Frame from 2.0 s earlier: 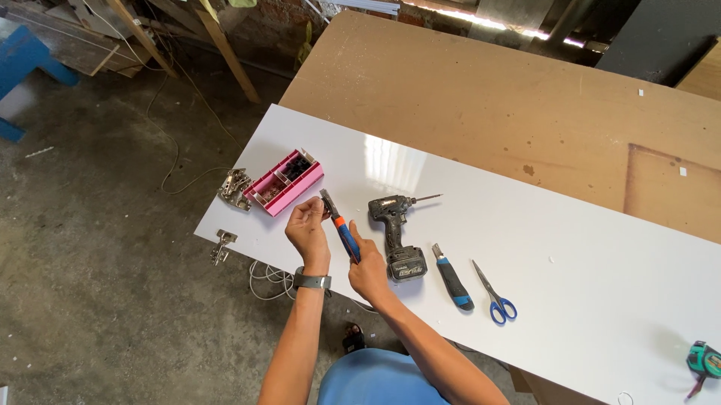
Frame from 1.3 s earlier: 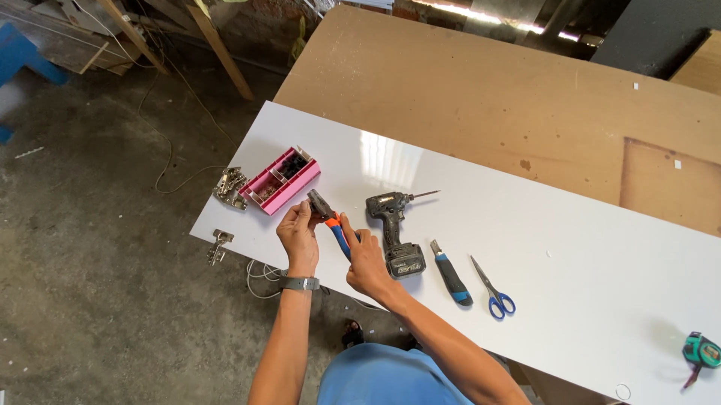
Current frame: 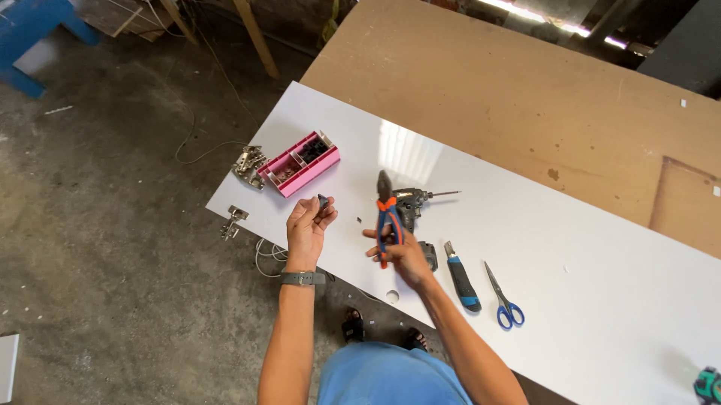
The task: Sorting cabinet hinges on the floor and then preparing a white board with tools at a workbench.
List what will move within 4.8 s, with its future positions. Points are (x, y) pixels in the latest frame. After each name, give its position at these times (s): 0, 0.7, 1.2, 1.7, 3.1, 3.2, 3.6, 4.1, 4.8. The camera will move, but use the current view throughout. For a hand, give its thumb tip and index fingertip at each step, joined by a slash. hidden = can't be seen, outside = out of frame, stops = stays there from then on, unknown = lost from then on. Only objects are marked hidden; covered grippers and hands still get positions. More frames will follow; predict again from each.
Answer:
orange and blue pliers: (388, 214) (488, 252) (476, 243) (374, 280) (364, 266) stops
black and blue utility knife: (462, 279) (462, 279) (462, 279) (462, 279) (356, 266) stops
small black plastic piece: (323, 202) (380, 255) (378, 274) (346, 292) (343, 255) stops
left hand: (312, 198)/(317, 199) (376, 252)/(380, 245) (377, 276)/(377, 268) (343, 290)/(343, 286) (343, 247)/(341, 247) (344, 245)/(341, 247) (344, 243)/(342, 246) (345, 245)/(343, 246) (345, 248)/(342, 249)
right hand: (386, 254)/(383, 234) (477, 274)/(495, 266) (468, 267)/(484, 256) (379, 306)/(389, 284) (357, 272)/(361, 269) stops

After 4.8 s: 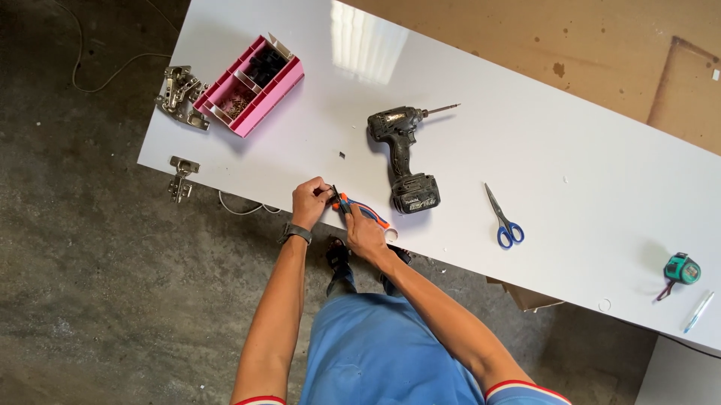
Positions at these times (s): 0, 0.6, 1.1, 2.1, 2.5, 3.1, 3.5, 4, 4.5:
right hand: (348, 215)/(353, 208) (346, 218)/(353, 211) (343, 216)/(350, 209) (337, 216)/(348, 198) stops

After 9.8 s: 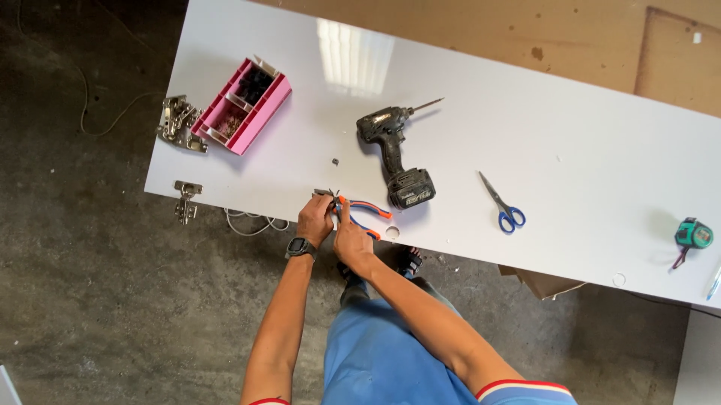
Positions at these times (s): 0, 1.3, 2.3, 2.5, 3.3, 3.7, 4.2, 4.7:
orange and blue pliers: (354, 208) (354, 208) (354, 208) (354, 208) (354, 208) (354, 208) (337, 202) (377, 220)
black and blue utility knife: (338, 210) (344, 164) (353, 168) stops
small black plastic piece: (332, 206) (339, 227) (394, 225) (396, 225) (393, 228) (385, 242) (374, 258) hidden
left hand: (328, 201)/(332, 198) (338, 221)/(342, 221) (393, 225)/(390, 227) (399, 229)/(396, 226) (398, 231)/(389, 226) (394, 228)/(391, 225) (364, 254)/(373, 257) (382, 224)/(389, 234)
right hand: (338, 225)/(352, 197) (351, 179)/(353, 153) (532, 196)/(529, 186) (532, 196)/(528, 186) (529, 196)/(526, 188) (511, 187)/(513, 177) (348, 226)/(340, 192) (387, 217)/(383, 218)

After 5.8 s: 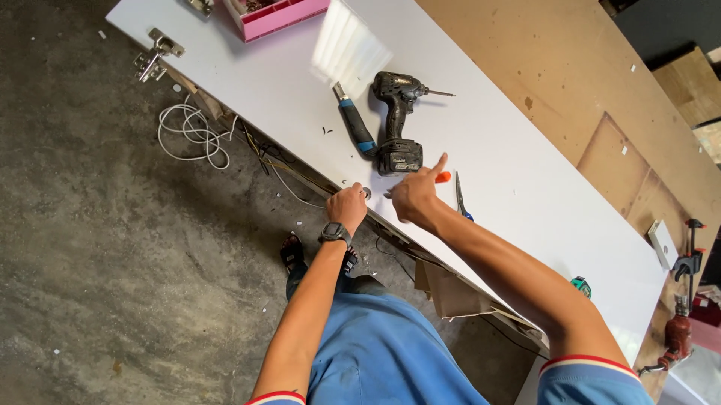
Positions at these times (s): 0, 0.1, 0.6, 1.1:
orange and blue pliers: (419, 185) (424, 192) (423, 194) (399, 176)
left hand: (363, 192)/(358, 192) (365, 193)/(362, 194) (337, 203)/(327, 205) (333, 177)/(331, 195)
right hand: (411, 214)/(409, 199) (420, 217)/(418, 207) (426, 215)/(420, 208) (389, 212)/(390, 191)

